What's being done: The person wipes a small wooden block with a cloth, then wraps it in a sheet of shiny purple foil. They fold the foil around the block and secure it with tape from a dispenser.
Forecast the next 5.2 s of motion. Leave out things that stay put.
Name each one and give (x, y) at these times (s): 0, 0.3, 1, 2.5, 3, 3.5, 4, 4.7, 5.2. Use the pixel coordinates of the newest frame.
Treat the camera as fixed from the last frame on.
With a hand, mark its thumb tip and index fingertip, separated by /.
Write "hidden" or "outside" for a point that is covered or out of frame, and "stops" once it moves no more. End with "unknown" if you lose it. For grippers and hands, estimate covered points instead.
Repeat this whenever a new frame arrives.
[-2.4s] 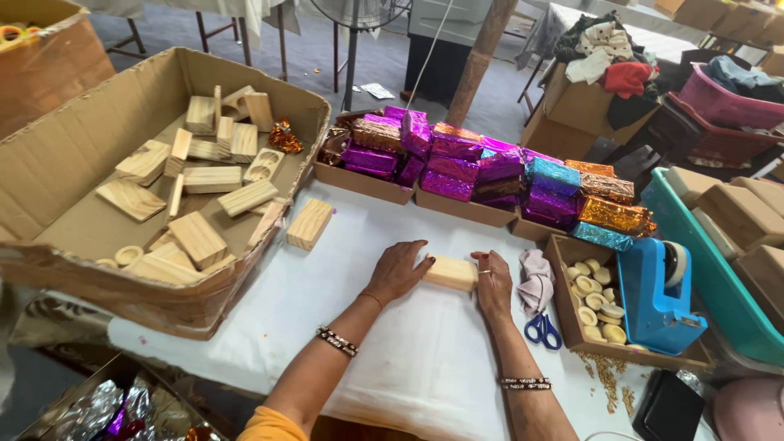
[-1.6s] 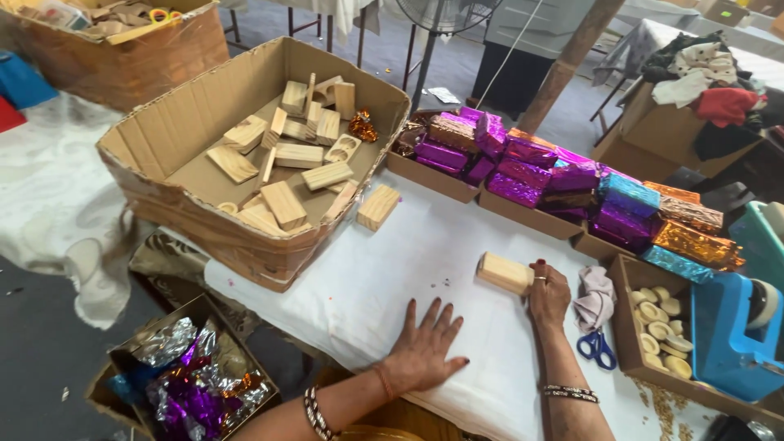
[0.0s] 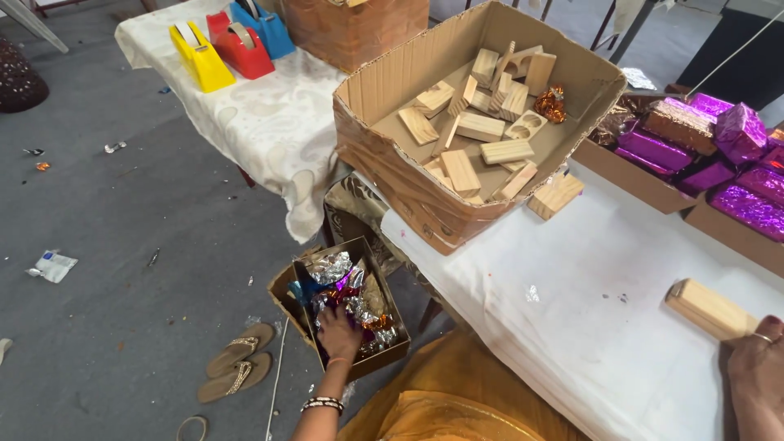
purple and silver foil sheet: hidden hidden hidden (424, 255) (540, 331) (562, 367) (657, 331) (581, 334) (576, 333)
crumpled purple foil piece: hidden hidden hidden (421, 260) (516, 333) (527, 333) (445, 277) (342, 319) (324, 313)
left hand: (359, 327)/(341, 305) (343, 332)/(341, 318) (360, 314)/(360, 298) (416, 285)/(420, 271) (527, 369)/(548, 350) (521, 361)/(525, 345) (451, 298)/(455, 288) (342, 334)/(338, 330) (350, 337)/(345, 324)
right hand: (765, 331)/(757, 335) (759, 327)/(756, 337) (759, 333)/(749, 344) (743, 333)/(743, 330) (539, 376)/(562, 344) (577, 374)/(568, 367) (680, 349)/(678, 338) (610, 324)/(615, 316) (606, 328)/(614, 315)

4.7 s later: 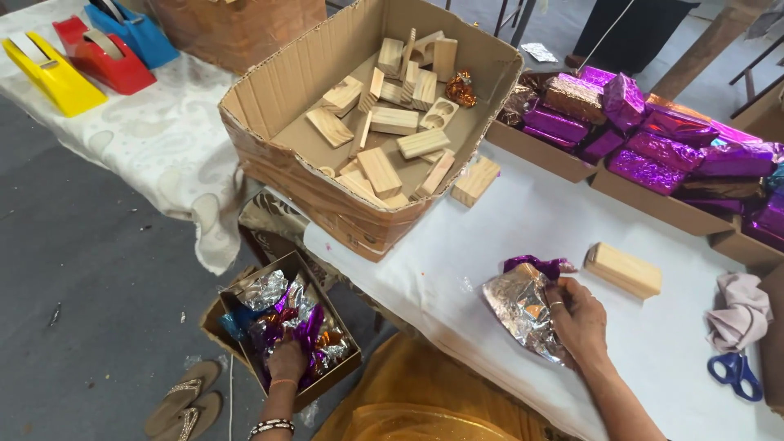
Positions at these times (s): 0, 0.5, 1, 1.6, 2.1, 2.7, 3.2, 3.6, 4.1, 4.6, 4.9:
purple and silver foil sheet: (528, 306) (523, 306) (524, 305) (528, 306) (526, 309) (521, 308) (521, 308) (523, 310) (515, 308) (521, 307) (561, 303)
crumpled purple foil piece: (298, 333) (278, 332) hidden hidden hidden hidden hidden hidden hidden hidden hidden
left hand: (300, 349)/(295, 345) (309, 350)/(302, 338) (318, 352)/(313, 336) (337, 351)/(331, 359) (327, 345)/(324, 340) (332, 356)/(327, 359) (318, 349)/(311, 342) (325, 360)/(332, 354) (331, 342)/(315, 348) (459, 382)/(473, 357) (570, 295)/(579, 285)
right hand: (551, 293)/(554, 284) (548, 296)/(554, 283) (546, 294)/(552, 281) (545, 294)/(550, 280) (544, 297)/(549, 281) (544, 301)/(546, 282) (543, 297)/(547, 282) (544, 297)/(548, 285) (540, 297)/(542, 284) (545, 292)/(544, 283) (573, 286)/(574, 271)

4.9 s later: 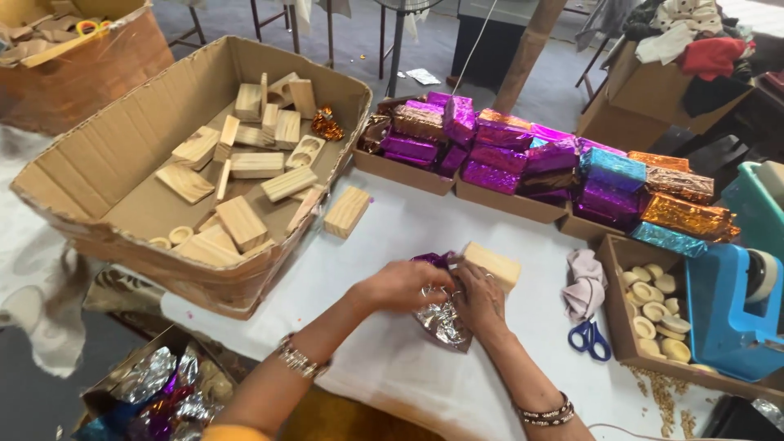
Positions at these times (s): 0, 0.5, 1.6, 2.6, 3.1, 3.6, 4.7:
small wooden block: (491, 265) (491, 265) (500, 260) (537, 258) stops
purple and silver foil sheet: (442, 309) (455, 273) (453, 268) (461, 250) (466, 274) (469, 259) (463, 266)
left hand: (442, 301)/(451, 288) (458, 259)/(458, 253) (451, 256)/(449, 245) (453, 248)/(457, 219) (455, 262)/(474, 243) (444, 242)/(444, 218) (468, 268)/(459, 267)
right hand: (453, 289)/(451, 274) (471, 268)/(473, 256) (515, 290)/(519, 279) (477, 252)/(498, 227) (491, 255)/(493, 236) (499, 254)/(505, 243) (473, 259)/(480, 243)

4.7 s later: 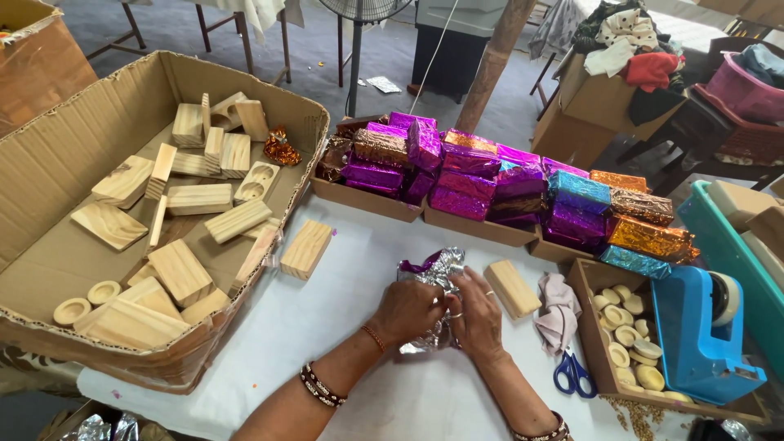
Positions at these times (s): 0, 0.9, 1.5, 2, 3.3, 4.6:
purple and silver foil sheet: (439, 300) (427, 287) (421, 279) (423, 304) (429, 302) (440, 308)
left hand: (444, 302)/(434, 301) (417, 283)/(408, 259) (413, 275)/(411, 252) (434, 292)/(439, 278) (419, 279)/(411, 255) (439, 307)/(440, 281)
right hand: (450, 293)/(456, 274) (437, 301)/(439, 284) (420, 322)/(426, 298) (441, 305)/(442, 298) (427, 317)/(439, 279) (499, 286)/(519, 267)

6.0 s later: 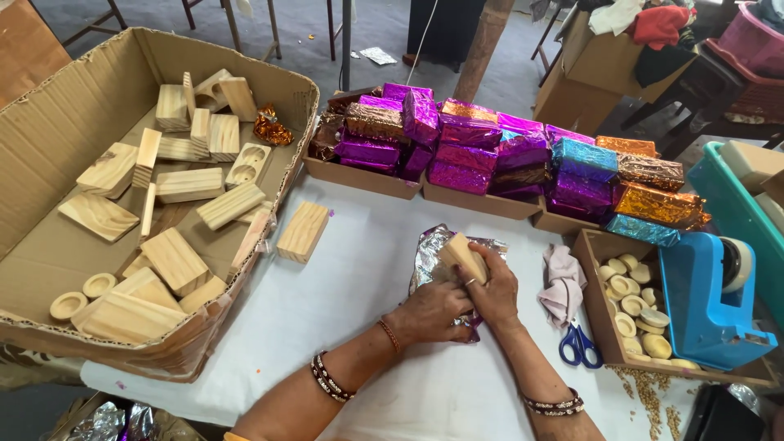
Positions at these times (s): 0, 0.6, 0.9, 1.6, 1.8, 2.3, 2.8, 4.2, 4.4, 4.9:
small wooden block: (464, 260) (469, 262) (481, 256) (461, 268) (457, 269) (460, 267) (463, 265) (463, 270) (465, 270) (470, 277)
purple and silver foil sheet: (448, 282) (453, 282) (455, 284) (453, 285) (452, 285) (455, 284) (457, 286) (453, 294) (453, 296) (461, 294)
left hand: (469, 334)/(466, 312) (473, 336)/(481, 314) (479, 348)/(492, 338) (481, 349)/(483, 332) (478, 325)/(476, 316) (471, 324)/(477, 313) (466, 333)/(473, 322) (452, 231)/(453, 232) (458, 231)/(459, 233) (459, 272)/(459, 265)
right hand: (460, 265)/(475, 245) (467, 275)/(481, 249) (475, 267)/(494, 244) (458, 282)/(466, 252) (459, 286)/(463, 253) (464, 282)/(469, 252) (467, 277)/(474, 244) (468, 278)/(471, 254) (467, 277)/(473, 253) (472, 275)/(487, 242)

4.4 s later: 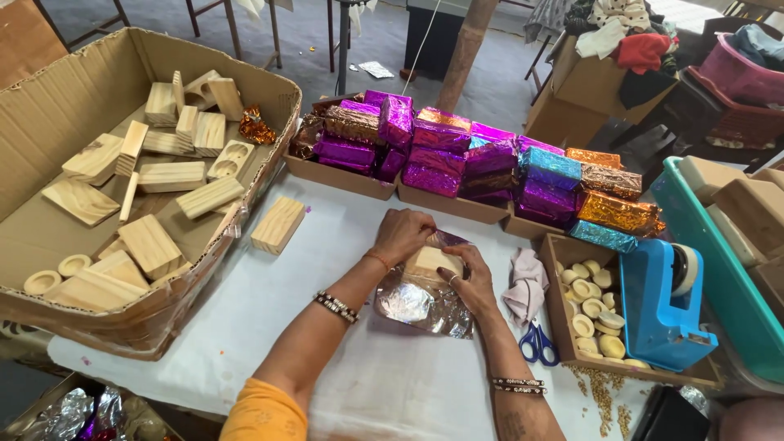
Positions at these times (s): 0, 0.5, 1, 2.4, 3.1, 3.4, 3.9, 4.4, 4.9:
small wooden block: (435, 266) (439, 271) (434, 270) (431, 267) (430, 265) (431, 265) (427, 265) (419, 263) (426, 264)
left hand: (431, 229)/(432, 231) (428, 267)/(428, 260) (420, 268)/(423, 262) (423, 265)/(427, 250) (419, 263)/(424, 258) (415, 263)/(421, 260) (418, 261)/(418, 263) (401, 245)/(406, 231) (409, 254)/(416, 241)
right hand: (437, 273)/(445, 251) (443, 272)/(458, 241) (453, 265)/(456, 258) (444, 271)/(442, 256) (447, 268)/(444, 255) (447, 269)/(446, 261) (440, 275)/(438, 246) stops

